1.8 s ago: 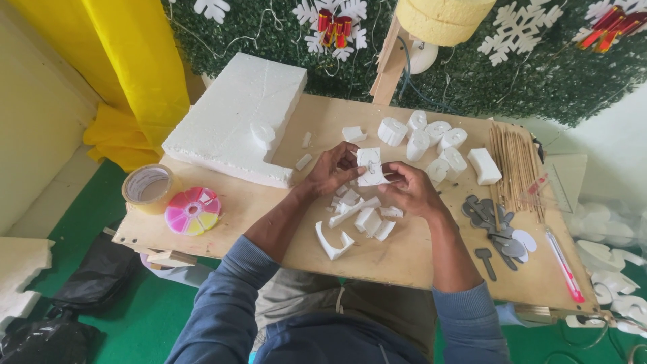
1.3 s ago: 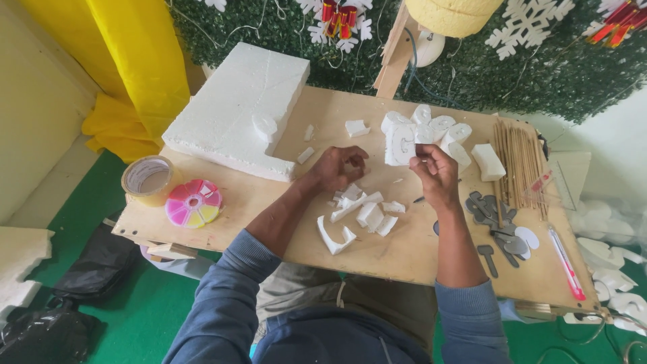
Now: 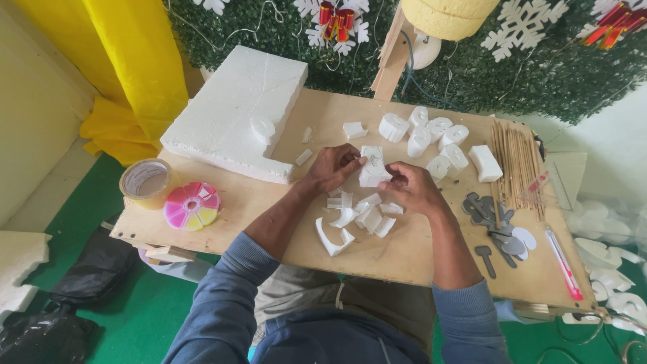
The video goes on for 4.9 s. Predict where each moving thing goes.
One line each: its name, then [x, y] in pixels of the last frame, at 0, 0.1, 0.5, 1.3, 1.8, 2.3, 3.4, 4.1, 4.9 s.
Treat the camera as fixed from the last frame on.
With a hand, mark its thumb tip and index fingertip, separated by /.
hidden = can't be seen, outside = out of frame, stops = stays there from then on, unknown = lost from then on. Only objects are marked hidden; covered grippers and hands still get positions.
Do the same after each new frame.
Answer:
left hand: [363, 161]/[358, 157] [362, 158]/[359, 159] [360, 162]/[361, 159] [366, 174]/[361, 159] [365, 174]/[361, 161] [358, 151]/[360, 160] [359, 157]/[355, 154] [363, 164]/[360, 149] [368, 175]/[363, 148]
right hand: [378, 186]/[384, 175] [378, 185]/[382, 173] [382, 188]/[382, 173] [384, 187]/[383, 176] [385, 187]/[383, 176] [387, 183]/[384, 175] [390, 179]/[386, 175] [385, 185]/[383, 176] [384, 185]/[382, 175]

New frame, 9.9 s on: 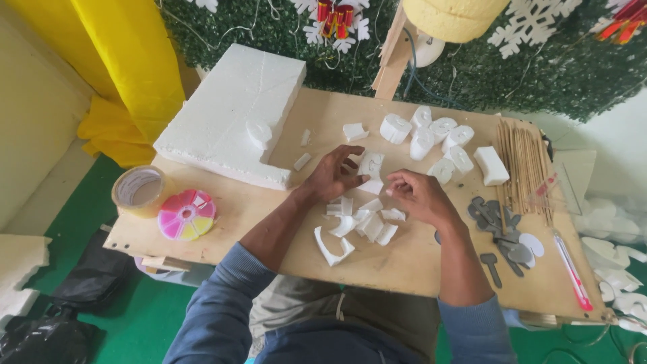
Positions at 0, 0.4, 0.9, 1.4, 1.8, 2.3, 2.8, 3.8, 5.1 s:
small white foam block with a traced letter: [371, 172] [370, 169] [375, 163] [375, 159] stops
left hand: [366, 179]/[362, 152] [367, 171]/[360, 150] [374, 178]/[369, 144] [374, 171]/[374, 140] [373, 167]/[370, 140] [374, 168]/[370, 145] stops
right hand: [393, 195]/[387, 180] [393, 197]/[390, 182] [381, 199]/[385, 185] [385, 188]/[385, 176] [383, 185]/[385, 174] [385, 188]/[385, 177] [385, 187]/[385, 176] [388, 184]/[384, 174] [388, 183]/[383, 175]

